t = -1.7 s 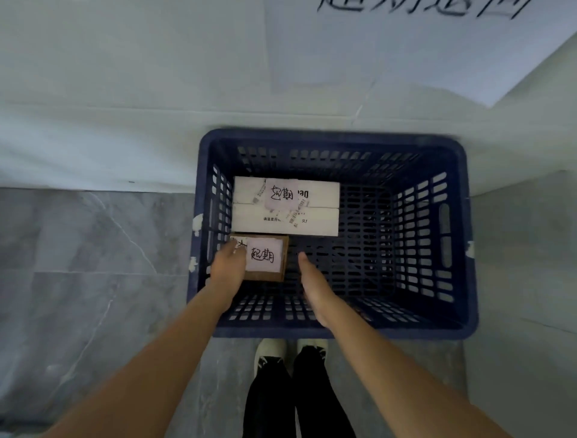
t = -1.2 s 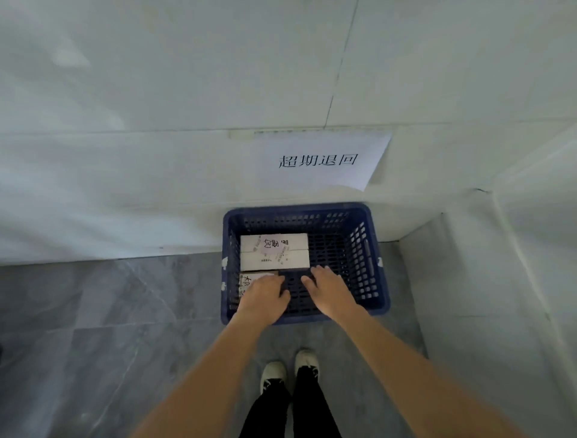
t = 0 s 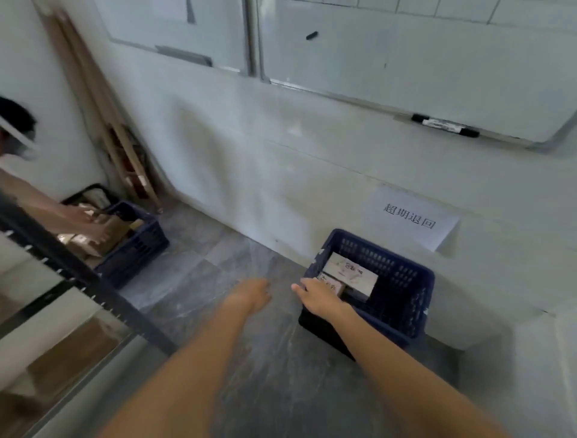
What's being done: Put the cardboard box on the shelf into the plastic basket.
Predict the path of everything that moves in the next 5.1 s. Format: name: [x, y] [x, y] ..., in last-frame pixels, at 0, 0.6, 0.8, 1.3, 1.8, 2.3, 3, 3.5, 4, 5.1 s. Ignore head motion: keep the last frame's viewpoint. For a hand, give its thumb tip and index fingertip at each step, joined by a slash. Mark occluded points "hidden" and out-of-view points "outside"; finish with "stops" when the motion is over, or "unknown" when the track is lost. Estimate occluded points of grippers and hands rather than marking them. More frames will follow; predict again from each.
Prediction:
left hand: [269, 290]/[267, 282] outside outside unknown
right hand: [292, 284]/[296, 296] outside outside unknown

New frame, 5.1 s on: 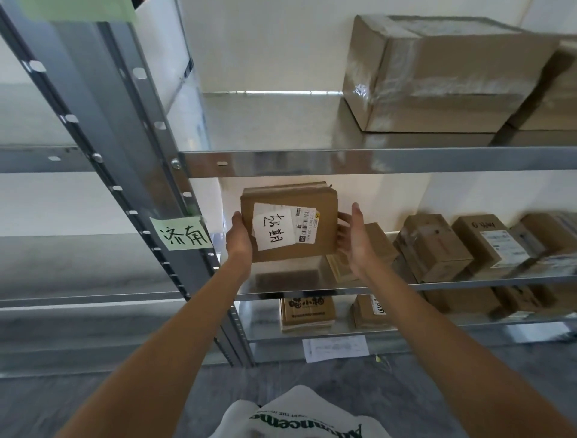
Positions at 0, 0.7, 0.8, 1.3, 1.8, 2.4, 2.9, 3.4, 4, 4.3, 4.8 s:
larger cardboard box with white handwritten note: [289, 222] [312, 235] [313, 234] [324, 229] [394, 249] [560, 336] outside outside outside outside outside
left hand: [233, 215]/[257, 222] [265, 216]/[279, 240] [276, 216]/[291, 236] [292, 194]/[321, 213] [381, 208]/[392, 219] [564, 287]/[570, 307] outside outside outside outside outside
right hand: [351, 206]/[331, 215] [347, 193]/[365, 202] [356, 191]/[361, 203] [374, 206]/[355, 207] [447, 243]/[424, 242] outside outside outside outside outside outside

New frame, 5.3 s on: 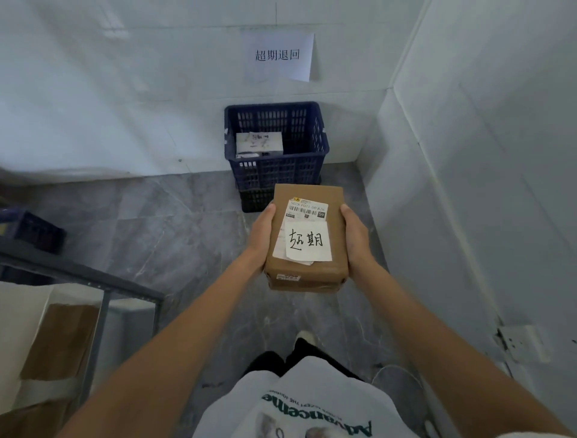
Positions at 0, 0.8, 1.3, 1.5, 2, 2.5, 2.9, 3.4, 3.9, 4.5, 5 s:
larger cardboard box with white handwritten note: [307, 237] [301, 127] [303, 99] [299, 95] [291, 121] [288, 144] [284, 155] [281, 156] [279, 152] stops
left hand: [276, 207]/[292, 212] [289, 103]/[286, 106] [283, 81]/[280, 100] [276, 90]/[277, 110] [271, 115]/[274, 123] [273, 143]/[270, 146] [269, 154]/[268, 155] [267, 157]/[262, 159] [269, 154]/[268, 156] [265, 130]/[257, 132] [233, 112]/[217, 116]
right hand: [340, 208]/[328, 212] [322, 108]/[329, 116] [321, 83]/[323, 99] [314, 85]/[320, 95] [308, 120]/[311, 127] [302, 143]/[304, 148] [300, 156]/[300, 161] [297, 159]/[298, 163] [293, 152]/[294, 158] [280, 120]/[282, 121] [231, 105]/[225, 104]

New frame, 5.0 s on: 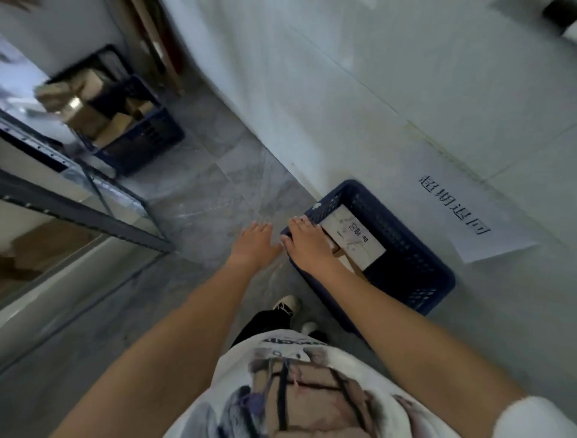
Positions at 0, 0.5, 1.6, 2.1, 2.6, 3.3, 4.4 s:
left hand: [280, 242]/[268, 222] [134, 341]/[110, 324] outside outside outside outside outside
right hand: [284, 234]/[292, 217] [161, 300]/[168, 280] outside outside outside outside outside

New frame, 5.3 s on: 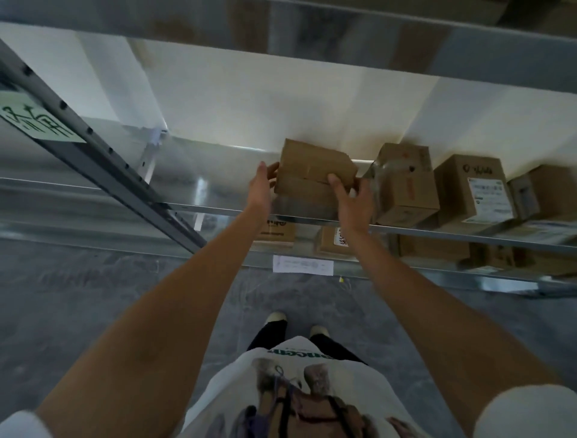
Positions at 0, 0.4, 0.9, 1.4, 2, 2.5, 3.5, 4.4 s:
cardboard box marked 7786: [314, 176] [311, 174] [304, 173] [299, 175] stops
cardboard box with red print and bold handwritten note: [405, 183] [405, 183] [405, 183] [405, 183] [400, 188] [388, 188] [397, 191] [413, 219]
left hand: [262, 165]/[280, 168] [256, 162]/[278, 168] [258, 167]/[278, 175] [263, 143]/[259, 133] [389, 145]/[386, 153] [347, 183]/[358, 182] [358, 182]/[373, 191] [388, 191]/[398, 201]
right hand: [330, 176]/[340, 182] [361, 161]/[345, 174] [348, 165]/[326, 177] [355, 172]/[345, 185] [417, 213]/[425, 214] [432, 186]/[413, 192] [453, 180]/[425, 187] [470, 214]/[439, 215]

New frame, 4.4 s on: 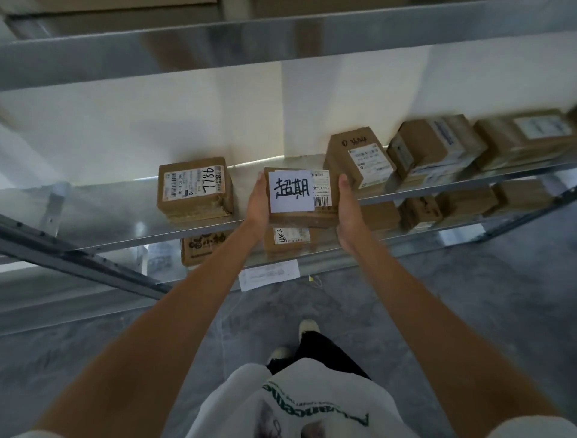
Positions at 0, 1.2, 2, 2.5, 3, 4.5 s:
cardboard box with red print and bold handwritten note: [301, 196] outside outside outside outside outside
left hand: [263, 177]/[283, 184] [560, 305]/[568, 336] outside outside outside outside
right hand: [338, 176]/[319, 185] outside outside outside outside outside

